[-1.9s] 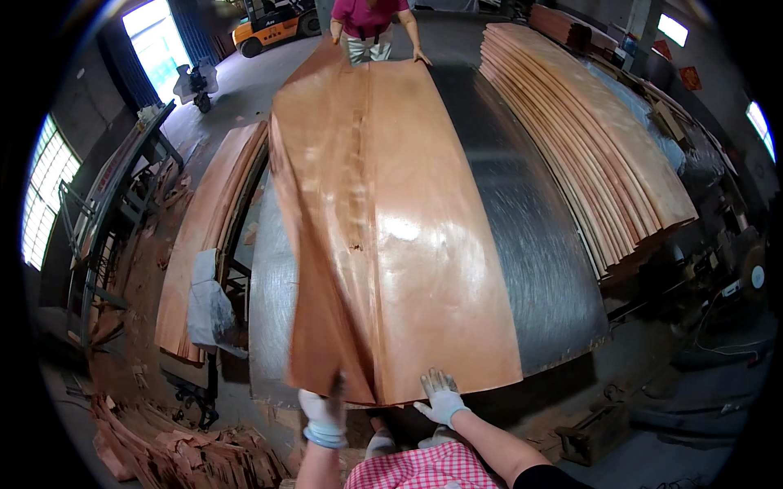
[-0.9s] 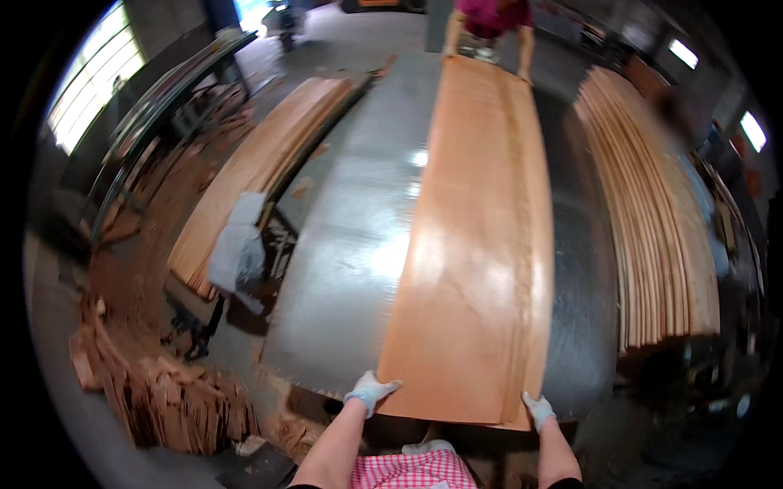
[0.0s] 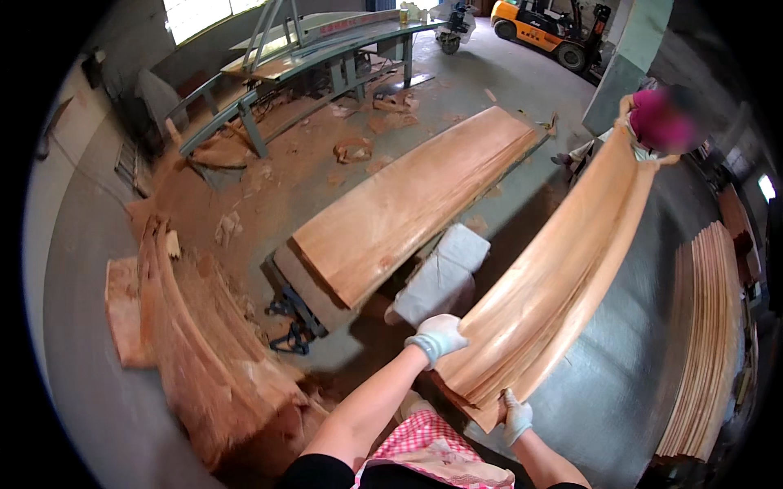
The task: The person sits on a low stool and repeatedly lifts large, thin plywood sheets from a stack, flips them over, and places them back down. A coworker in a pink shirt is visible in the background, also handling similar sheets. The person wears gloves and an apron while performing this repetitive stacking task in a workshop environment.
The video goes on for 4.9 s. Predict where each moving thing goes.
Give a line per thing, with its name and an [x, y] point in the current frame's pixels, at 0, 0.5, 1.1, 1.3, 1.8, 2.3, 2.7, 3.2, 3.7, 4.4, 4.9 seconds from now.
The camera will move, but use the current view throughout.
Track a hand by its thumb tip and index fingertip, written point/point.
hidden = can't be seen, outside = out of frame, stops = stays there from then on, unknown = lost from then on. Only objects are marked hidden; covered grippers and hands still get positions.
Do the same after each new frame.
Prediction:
folded bundle of wood veneer sheets: [565, 275] [420, 188] [399, 197] [432, 164] stops
folded bundle of wood veneer sheets: [727, 336] [727, 336] [727, 336] [727, 336] [727, 336] [727, 336] [727, 336] [727, 336] [727, 336] [724, 394] [736, 409]
left hand: [466, 341]/[461, 333] [323, 231]/[316, 227] [317, 261]/[309, 243] [320, 301]/[313, 295] [359, 324]/[356, 323] [486, 368]/[490, 362] [590, 411]/[592, 404] [618, 434]/[618, 429] [678, 438]/[676, 433] [693, 439]/[686, 436] [714, 436]/[711, 434]
right hand: [508, 389]/[509, 388] [368, 279]/[369, 286] [351, 299]/[355, 305] [361, 328]/[363, 334] [437, 431]/[439, 426] outside outside outside [667, 483]/[664, 483] [697, 455]/[696, 456] unknown

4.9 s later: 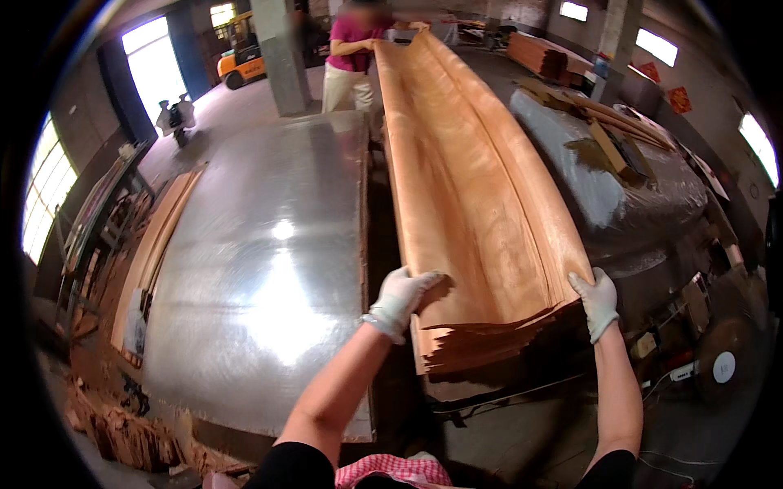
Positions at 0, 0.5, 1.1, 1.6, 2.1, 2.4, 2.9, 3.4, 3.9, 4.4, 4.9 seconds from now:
folded bundle of wood veneer sheets: [471, 177] [238, 252] [233, 288] [240, 294] [193, 280] [195, 292] [203, 305] [184, 327] [195, 324] [200, 313] [216, 297]
left hand: [436, 272]/[437, 274] [199, 359]/[204, 356] [202, 390]/[187, 378] [232, 404]/[220, 386] [177, 390]/[188, 387] [152, 386]/[157, 388] [168, 392]/[168, 393] [158, 392]/[158, 394] [207, 412]/[197, 402] [211, 413]/[216, 416] [183, 400]/[194, 407]
right hand: [571, 274]/[575, 273] [318, 390]/[328, 384] [287, 411]/[308, 403] [259, 411]/[274, 413] [162, 392]/[172, 391] [158, 386]/[168, 379] [306, 399]/[329, 397] [245, 407]/[259, 401] [240, 425]/[251, 404] [235, 430]/[239, 415] [270, 429]/[287, 426]

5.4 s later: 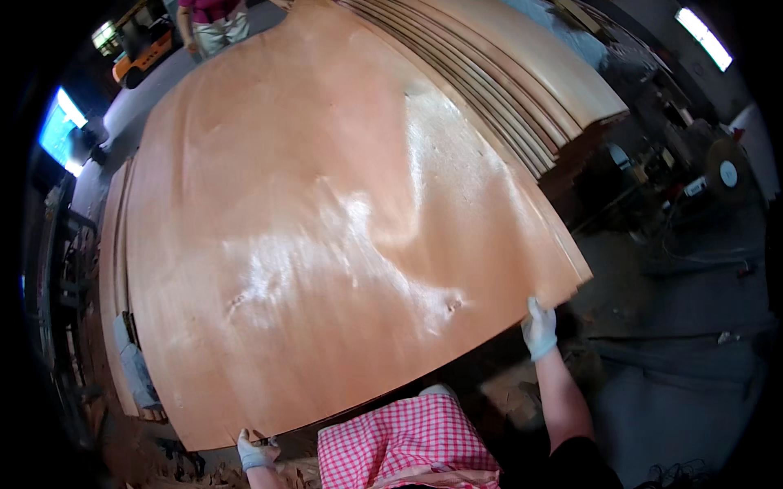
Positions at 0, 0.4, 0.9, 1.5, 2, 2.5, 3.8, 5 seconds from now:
folded bundle of wood veneer sheets: [324, 220] [325, 245] [313, 236] [240, 271] [284, 271] [298, 249] [215, 319] [197, 348]
left hand: [242, 429]/[251, 429] [235, 419]/[242, 414] [246, 404]/[253, 394] [267, 410]/[260, 407] [249, 425]/[234, 419] [295, 412]/[278, 393] [194, 426]/[203, 437] [179, 420]/[177, 416]
right hand: [530, 297]/[531, 286] [520, 282]/[507, 284] [508, 275]/[506, 276] [509, 267]/[504, 267] [449, 340]/[460, 316] [395, 365]/[392, 338] [366, 379]/[351, 356] [306, 420]/[287, 394]

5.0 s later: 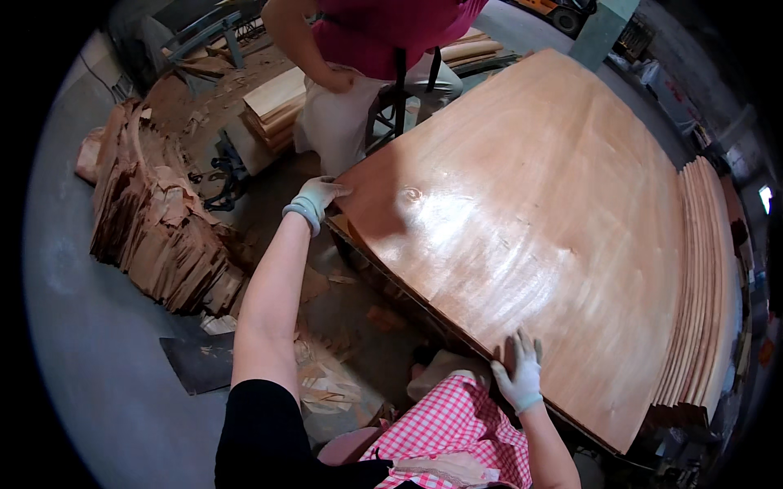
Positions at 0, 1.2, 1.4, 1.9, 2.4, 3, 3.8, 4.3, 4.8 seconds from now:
folded bundle of wood veneer sheets: [532, 226] [528, 221] [529, 220] [532, 222] [544, 221] [546, 224] [573, 260] [588, 244] [568, 223]
left hand: [352, 189]/[343, 182] [329, 206]/[327, 207] [326, 203]/[322, 201] [351, 168]/[353, 168] [434, 208]/[432, 211] [411, 269]/[380, 243] [478, 199]/[487, 174] [562, 333]/[585, 300] [616, 221]/[646, 200]
right hand: [494, 364]/[515, 335] [457, 327]/[468, 300] [459, 329]/[469, 304] [422, 317]/[453, 280] [395, 266]/[419, 249] [440, 248]/[439, 252] [538, 394]/[539, 399] [643, 301]/[661, 294] [624, 422]/[632, 416]

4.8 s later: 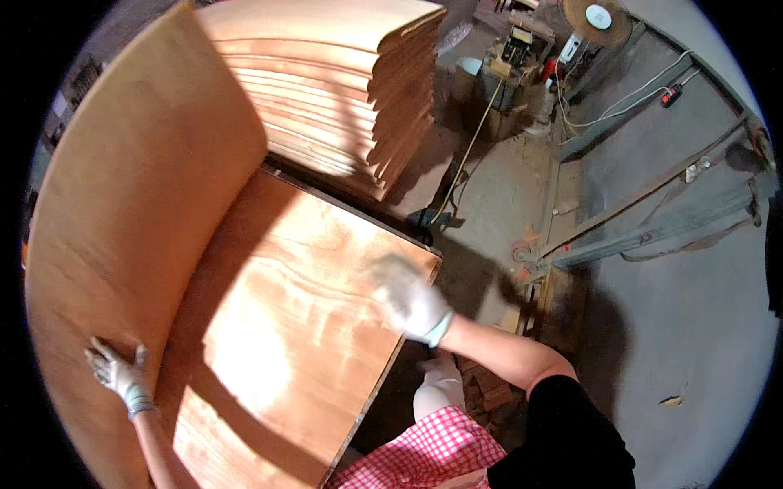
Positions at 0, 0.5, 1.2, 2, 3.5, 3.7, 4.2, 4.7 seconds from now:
folded bundle of wood veneer sheets: [184, 281] [172, 287] [160, 286] stops
long strip of brown paper tape: [467, 153] [467, 153] [464, 149] [519, 212] outside outside outside outside
left hand: [128, 346]/[88, 338] [280, 309]/[253, 282] [295, 306]/[272, 286] [372, 377]/[364, 358] outside outside outside outside
right hand: [377, 293]/[365, 276] [465, 242]/[465, 239] [453, 225]/[453, 231] [475, 297]/[474, 306] outside outside outside outside

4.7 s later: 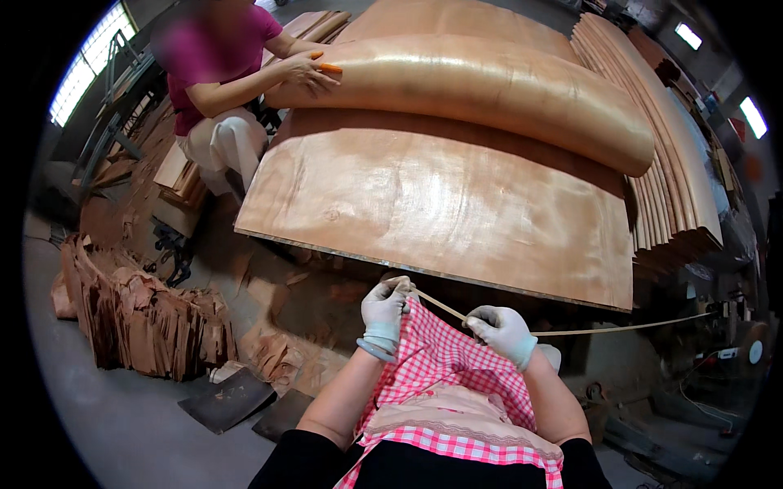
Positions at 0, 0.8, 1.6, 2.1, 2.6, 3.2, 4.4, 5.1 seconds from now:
long strip of brown paper tape: [563, 333] [403, 270] [393, 268] [402, 270] [491, 293] [641, 308] [569, 302] [397, 269]
left hand: [404, 279]/[406, 278] [272, 241]/[269, 236] [248, 226]/[242, 233] [239, 232]/[215, 237] [332, 217]/[308, 201] [491, 280]/[488, 239] [479, 300]/[478, 298] [249, 225]/[244, 231]
right hand: [469, 322]/[466, 325] [550, 290]/[552, 291] [558, 295]/[567, 301] [550, 294]/[560, 298] [533, 293]/[546, 296] [612, 307]/[611, 305] [514, 298]/[518, 285] [571, 299]/[574, 300]

